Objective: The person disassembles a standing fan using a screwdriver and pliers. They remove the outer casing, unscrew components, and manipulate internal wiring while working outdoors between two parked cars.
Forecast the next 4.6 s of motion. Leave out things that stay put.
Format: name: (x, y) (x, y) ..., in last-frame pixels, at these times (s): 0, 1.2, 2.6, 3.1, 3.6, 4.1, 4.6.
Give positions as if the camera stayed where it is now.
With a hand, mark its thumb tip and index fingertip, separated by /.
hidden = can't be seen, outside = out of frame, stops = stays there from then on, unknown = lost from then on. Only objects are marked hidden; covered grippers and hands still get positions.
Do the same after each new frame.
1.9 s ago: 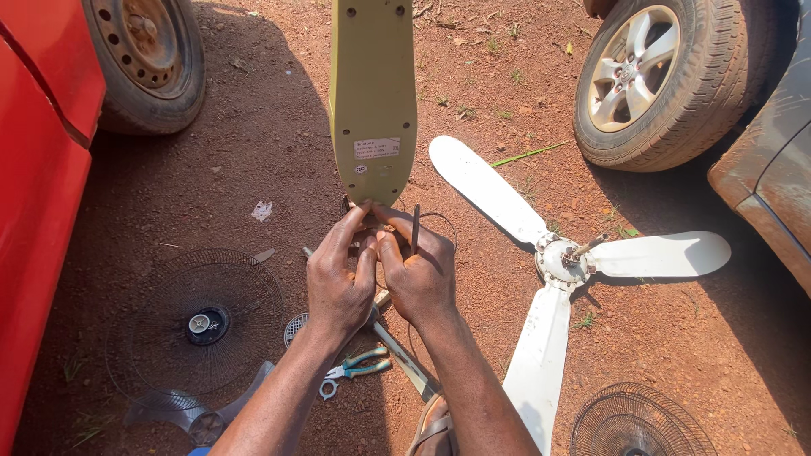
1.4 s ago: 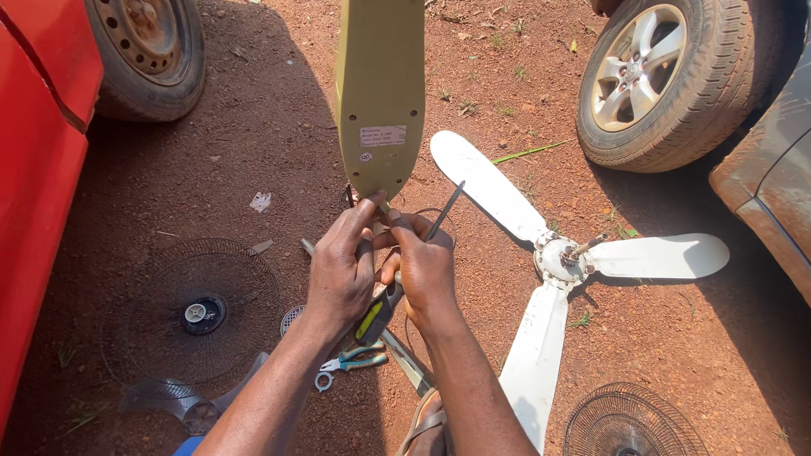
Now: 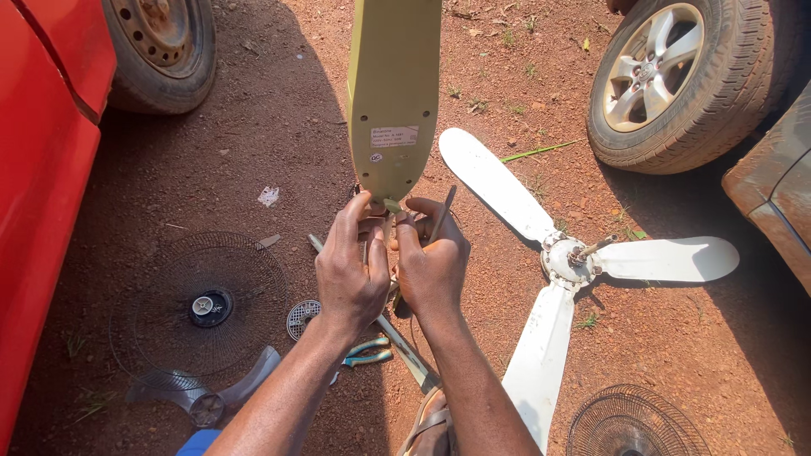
small olive plastic clip: (392, 206) (398, 202) (400, 207) (397, 207) (403, 217) (397, 225) (395, 224)
left hand: (375, 236)/(370, 198) (392, 228)/(393, 204) (386, 242)/(384, 207) (371, 233)/(370, 204) (386, 238)/(393, 218) (387, 226)/(395, 216) (386, 229)/(386, 218)
right hand: (403, 218)/(407, 211) (408, 215)/(408, 214) (399, 214)/(405, 214) (414, 223)/(415, 203) (405, 220)/(407, 198) (411, 228)/(403, 220) (407, 234)/(405, 219)

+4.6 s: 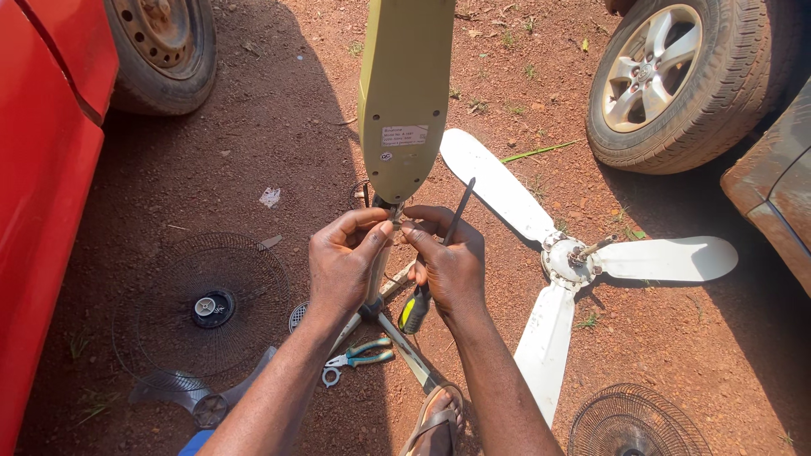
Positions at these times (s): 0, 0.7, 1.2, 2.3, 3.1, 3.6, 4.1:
black and yellow screwdriver: (437, 260) (433, 265) (426, 266) (426, 270) (429, 266) (430, 270) (376, 280)
small olive plastic clip: (397, 223) (390, 231) (389, 225) (400, 235) (393, 231) (391, 226) (332, 253)
left hand: (388, 228)/(387, 217) (382, 230)/(381, 215) (386, 229)/(386, 222) (394, 239)/(395, 234) (385, 236)/(388, 225) (377, 250)/(384, 217) (307, 262)/(310, 242)
right hand: (409, 233)/(407, 217) (402, 239)/(400, 236) (400, 234)/(393, 241) (408, 242)/(399, 245) (400, 240)/(400, 231) (410, 235)/(397, 233) (343, 241)/(333, 248)

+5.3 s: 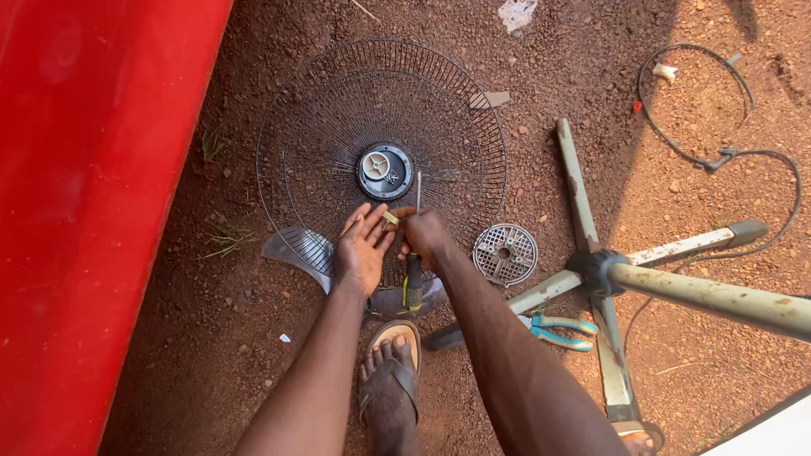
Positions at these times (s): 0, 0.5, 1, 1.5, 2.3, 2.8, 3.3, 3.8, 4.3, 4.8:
black and yellow screwdriver: (416, 246) (489, 269) outside outside outside outside hidden outside outside outside
small olive plastic clip: (390, 218) outside stops
left hand: (359, 213)/(369, 202) (314, 241)/(350, 222) unknown
right hand: (405, 218)/(390, 214) (482, 228)/(460, 226) outside outside unknown

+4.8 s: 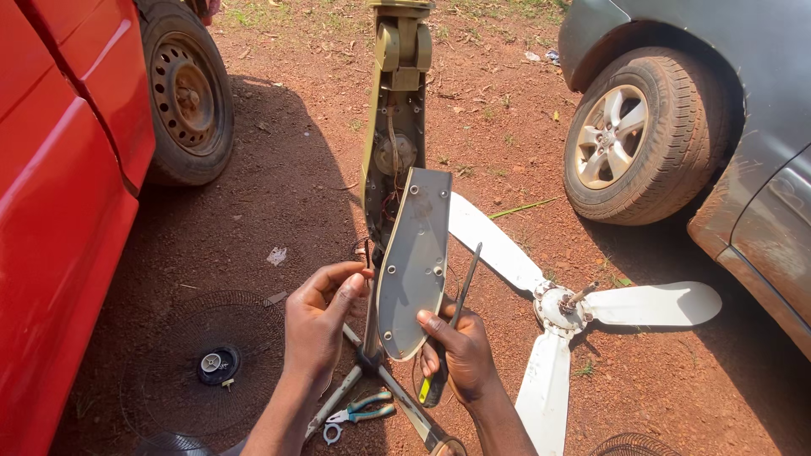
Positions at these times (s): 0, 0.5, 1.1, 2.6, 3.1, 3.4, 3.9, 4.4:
black and yellow screwdriver: (451, 329) (440, 333) (456, 324) (470, 316) (487, 320) (474, 322) (479, 318) (454, 335)
olive fan cover panel: (416, 263) (393, 288) (398, 310) (382, 300) (408, 304) (380, 308) (387, 308) (369, 332)
left hand: (360, 279)/(367, 270) (378, 306)/(368, 274) (380, 368)/(382, 351) (308, 294)/(303, 282) (339, 315)/(334, 305) (302, 305)/(302, 297) (329, 318)/(323, 285) (385, 362)/(389, 344)
right hand: (426, 315)/(417, 319) (406, 321)/(408, 329) (431, 313)/(427, 306) (464, 293)/(461, 293) (489, 298)/(484, 289) (452, 316)/(451, 304) (465, 291)/(459, 289) (440, 314)/(421, 297)

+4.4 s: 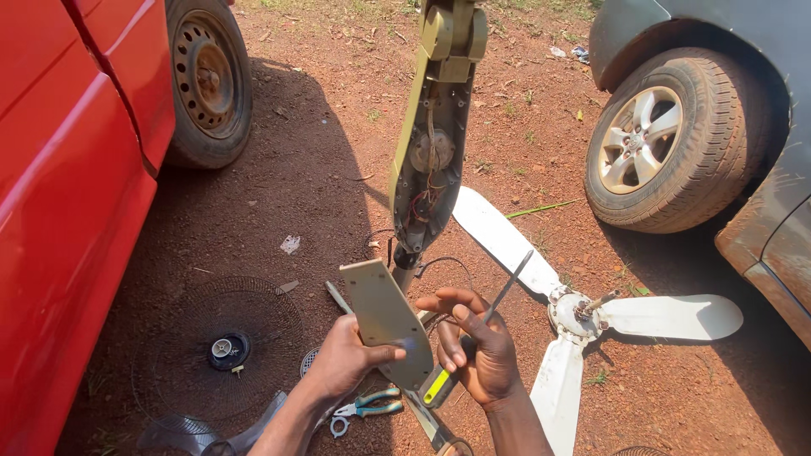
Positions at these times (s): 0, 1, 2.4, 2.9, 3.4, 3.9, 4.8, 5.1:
black and yellow screwdriver: (475, 332) (357, 326) (363, 282) (362, 302) (357, 351) (497, 379) (479, 359) (428, 327)
olive fan cover panel: (387, 323) (281, 303) (338, 268) (331, 277) (313, 321) stops
left hand: (400, 353)/(403, 335) (245, 257)/(248, 259) (344, 296)/(327, 278) (355, 323)/(342, 300) (253, 337)/(298, 320) (314, 309)/(406, 266) (429, 355)/(436, 368) (409, 339)/(420, 354)
right hand: (462, 310)/(442, 291) (330, 346)/(327, 333) (347, 290)/(347, 286) (353, 307)/(348, 299) (349, 331)/(344, 307) (478, 370)/(461, 316) (459, 367)/(429, 342) (434, 367)/(421, 347)

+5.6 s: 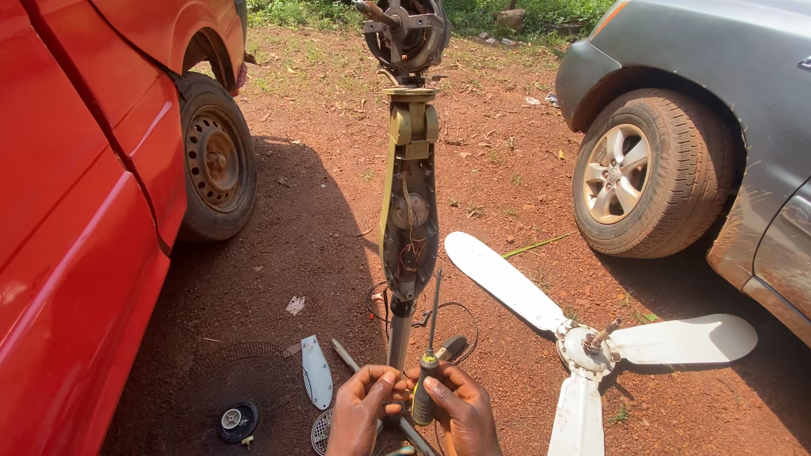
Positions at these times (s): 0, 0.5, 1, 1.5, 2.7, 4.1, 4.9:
black and yellow screwdriver: (430, 351) (424, 354) (428, 354) (438, 349) (517, 273) (456, 269) (451, 265)
left hand: (386, 373)/(396, 377) (377, 364)/(387, 367) (355, 362)/(375, 355) (338, 351)/(366, 341) (390, 363)/(397, 361) (397, 185)/(383, 138) (402, 193)/(387, 148)
right hand: (431, 379)/(423, 368) (419, 373)/(412, 361) (426, 372)/(419, 362) (441, 372)/(429, 360) (527, 342)/(527, 302) (467, 319)/(478, 287) (456, 311)/(468, 284)

